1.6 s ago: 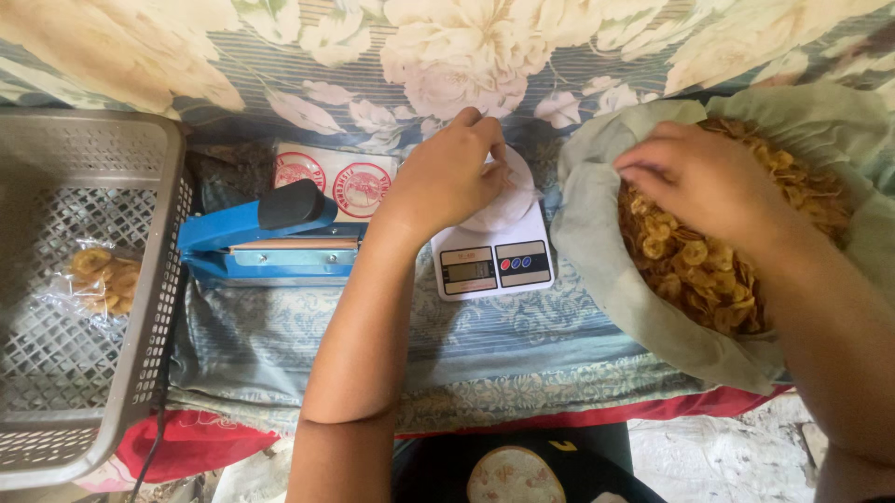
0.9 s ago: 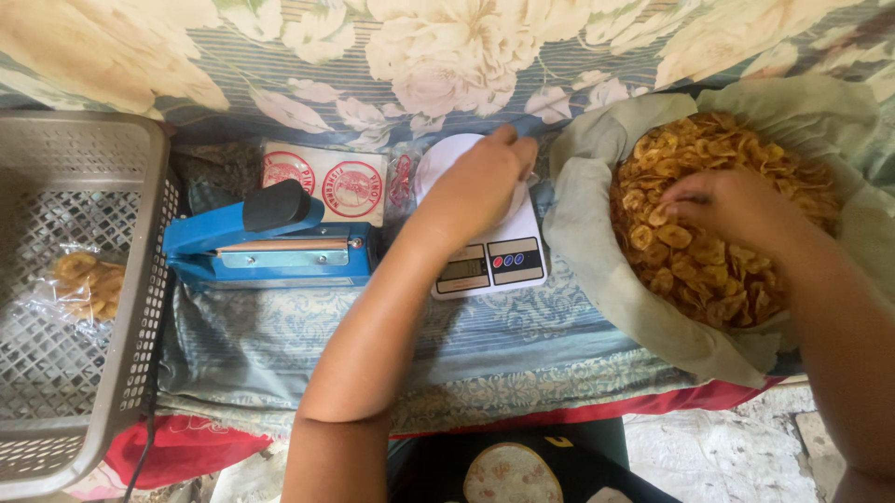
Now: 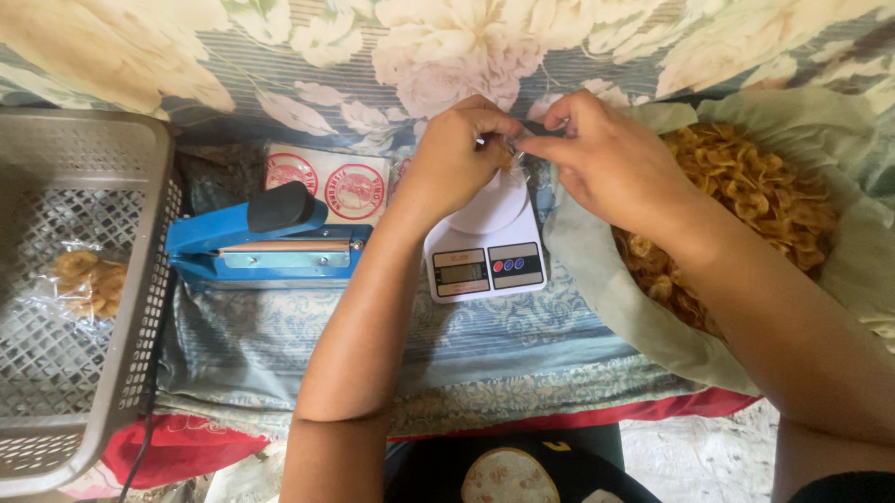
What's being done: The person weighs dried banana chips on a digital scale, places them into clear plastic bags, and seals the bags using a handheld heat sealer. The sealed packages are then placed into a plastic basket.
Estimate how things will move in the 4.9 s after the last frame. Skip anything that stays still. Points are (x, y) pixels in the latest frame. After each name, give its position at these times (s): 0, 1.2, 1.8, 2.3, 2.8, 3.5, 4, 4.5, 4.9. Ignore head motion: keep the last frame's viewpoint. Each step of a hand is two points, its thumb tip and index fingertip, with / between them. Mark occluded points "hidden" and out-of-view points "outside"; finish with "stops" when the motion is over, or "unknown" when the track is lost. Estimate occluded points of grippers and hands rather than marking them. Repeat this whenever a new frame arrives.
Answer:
clear plastic bag of banana chips: (508, 156) (510, 150) (508, 146) (512, 150) (491, 147) (485, 172) (485, 172) (506, 175) (512, 172)
left hand: (495, 144)/(517, 134) (481, 140)/(506, 111) (486, 145)/(506, 110) (491, 146)/(511, 114) (463, 136)/(490, 107) (468, 157)/(464, 142) (480, 153)/(475, 152) (490, 170)/(492, 164) (491, 157)/(516, 135)
right hand: (566, 170)/(528, 151) (682, 245)/(686, 238) (695, 245)/(694, 221) (610, 134)/(598, 115) (532, 150)/(512, 131) (539, 183)/(533, 175) (605, 169)/(592, 163) (643, 248)/(656, 232) (566, 162)/(563, 143)

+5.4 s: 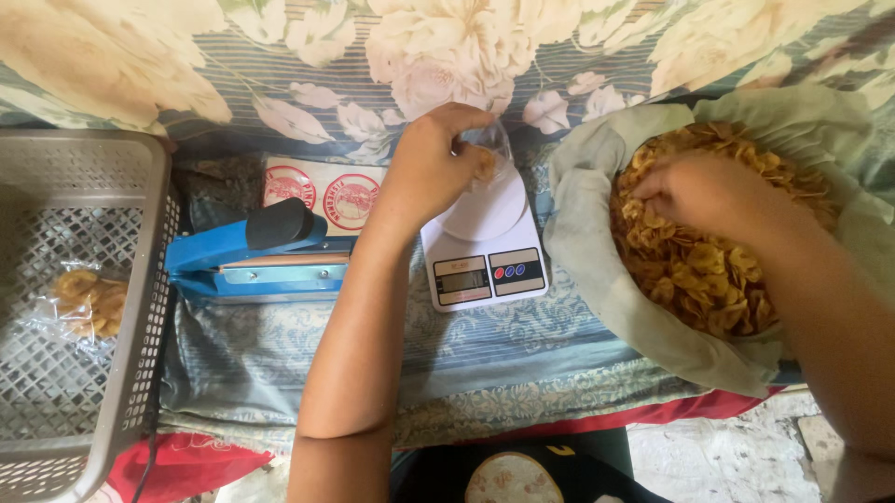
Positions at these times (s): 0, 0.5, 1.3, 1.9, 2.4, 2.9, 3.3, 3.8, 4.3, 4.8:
clear plastic bag of banana chips: (488, 156) (498, 163) (490, 154) (499, 163) (478, 168) (479, 179) stops
banana chip: hidden hidden hidden hidden hidden hidden hidden hidden (635, 226) (504, 223)
left hand: (475, 154)/(489, 122) (479, 159)/(503, 129) (476, 156)/(497, 120) (487, 173)/(498, 137) (476, 172)/(490, 161) (459, 153)/(463, 134) (486, 183)/(465, 162) (482, 181)/(455, 160) (477, 169)/(452, 161) (476, 166)/(446, 157)
right hand: (646, 206)/(638, 190) (653, 173)/(647, 160) (622, 207)/(621, 194) (595, 134)/(590, 122) (530, 141)/(526, 132) (617, 129)/(616, 109) (604, 179)/(598, 177) (675, 220)/(666, 212) (641, 230)/(647, 215) (521, 227)/(527, 218)

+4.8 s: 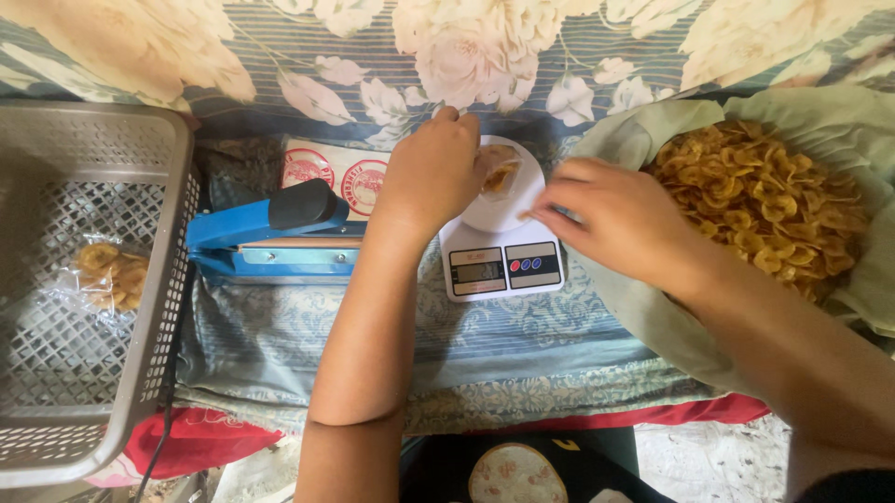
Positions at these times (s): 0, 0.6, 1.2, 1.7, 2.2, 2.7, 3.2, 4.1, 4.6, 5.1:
clear plastic bag of banana chips: (499, 170) (499, 170) (502, 167) (511, 169) (520, 182) (556, 162) (528, 210) (515, 161) (505, 162) (534, 106)
left hand: (498, 156)/(467, 145) (475, 154)/(464, 141) (492, 186)/(493, 162) (479, 151)/(473, 125) (487, 142)/(509, 131) (524, 164)/(508, 151) (512, 173)/(518, 160) (522, 127)/(504, 128) (519, 134)/(518, 119) (521, 90)/(484, 24)
right hand: (542, 220)/(549, 212) (651, 144)/(642, 121) (554, 208)/(515, 189) (557, 181)/(557, 174) (555, 174)/(575, 162) (578, 135)/(585, 129) (545, 241)/(551, 222) (573, 106)/(576, 52) (542, 133)/(518, 127) (584, 84)/(566, 88)

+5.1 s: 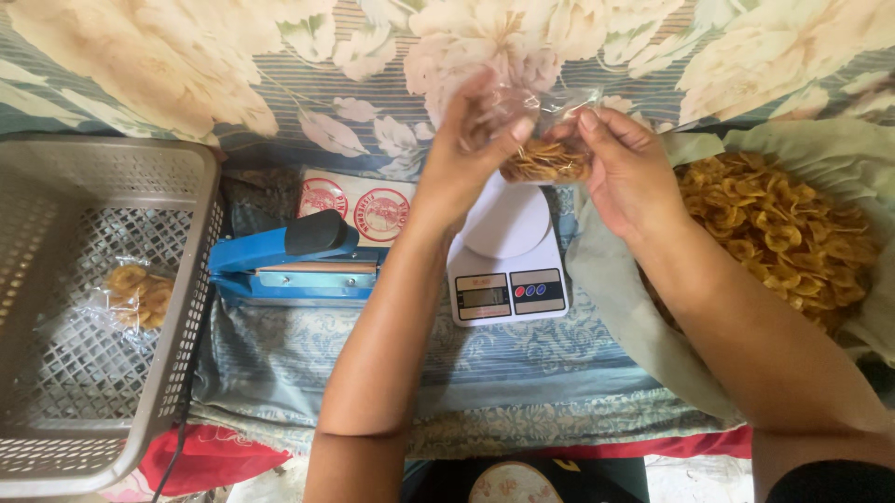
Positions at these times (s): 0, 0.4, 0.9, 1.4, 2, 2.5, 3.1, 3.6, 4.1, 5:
clear plastic bag of banana chips: (540, 140) (561, 150) (549, 174) (543, 176) (535, 175) (539, 174) (548, 143) (555, 143) (527, 126) (566, 135)
left hand: (528, 125)/(495, 68) (549, 142)/(544, 115) (538, 142)/(534, 132) (536, 133)/(516, 139) (501, 105)/(503, 94) (527, 161)/(522, 159) (524, 121)/(522, 121) (516, 114)/(519, 108) (478, 100)/(474, 99) (474, 102)/(483, 90)
right hand: (587, 121)/(570, 124) (568, 141)/(560, 132) (552, 161)/(549, 150) (550, 170)/(547, 158) (554, 168)/(540, 166) (561, 150)/(547, 140) (604, 115)/(585, 113) (627, 111)/(600, 95) (592, 131)/(567, 102) (610, 116)/(596, 117)

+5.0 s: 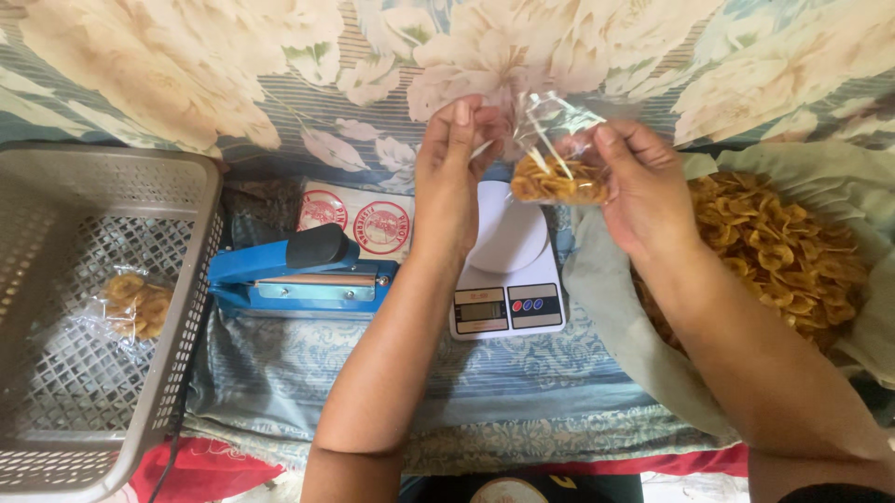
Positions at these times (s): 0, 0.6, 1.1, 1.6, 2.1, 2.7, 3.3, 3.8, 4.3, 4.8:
clear plastic bag of banana chips: (562, 151) (573, 150) (550, 171) (558, 173) (575, 172) (543, 170) (559, 164) (564, 168) (551, 177) (591, 144)
left hand: (474, 119)/(482, 107) (528, 133)/(537, 130) (530, 141)/(521, 137) (533, 148)/(534, 137) (546, 159)/(551, 145) (518, 132)/(523, 137) (529, 139)/(536, 142) (525, 141)/(527, 147) (533, 151)/(521, 156) (551, 169)/(565, 144)
right hand: (605, 133)/(592, 134) (626, 125)/(609, 122) (614, 126)/(599, 123) (593, 150)/(582, 138) (635, 130)/(608, 121) (618, 138)/(586, 130) (608, 140)/(590, 139) (619, 133)/(591, 134) (599, 142)/(583, 139) (654, 114)/(640, 111)

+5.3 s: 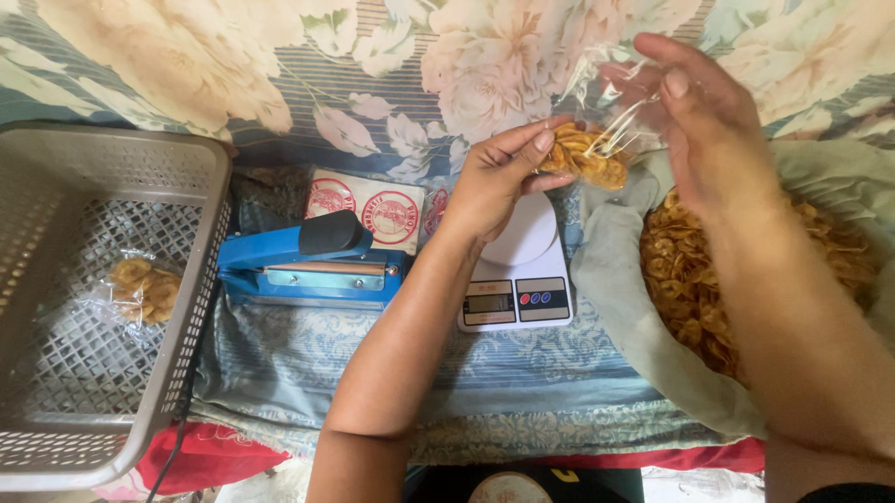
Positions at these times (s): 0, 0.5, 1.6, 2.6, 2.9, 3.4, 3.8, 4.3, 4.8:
clear plastic bag of banana chips: (598, 129) (566, 145) (515, 110) (507, 107) (529, 116) (539, 118) (546, 105) (529, 114) (467, 145)
left hand: (548, 137)/(569, 120) (529, 150)/(538, 115) (473, 99)/(482, 98) (467, 104)/(470, 96) (481, 107)/(490, 102) (488, 99)/(506, 94) (489, 60)/(500, 57) (512, 67)/(518, 68) (392, 242)/(392, 220)
right hand: (659, 79)/(640, 41) (549, 115)/(546, 99) (576, 96)/(557, 84) (580, 110)/(559, 102) (576, 105)/(567, 105) (597, 83)/(592, 83) (622, 65)/(601, 69) (594, 74)/(569, 73) (462, 118)/(445, 116)

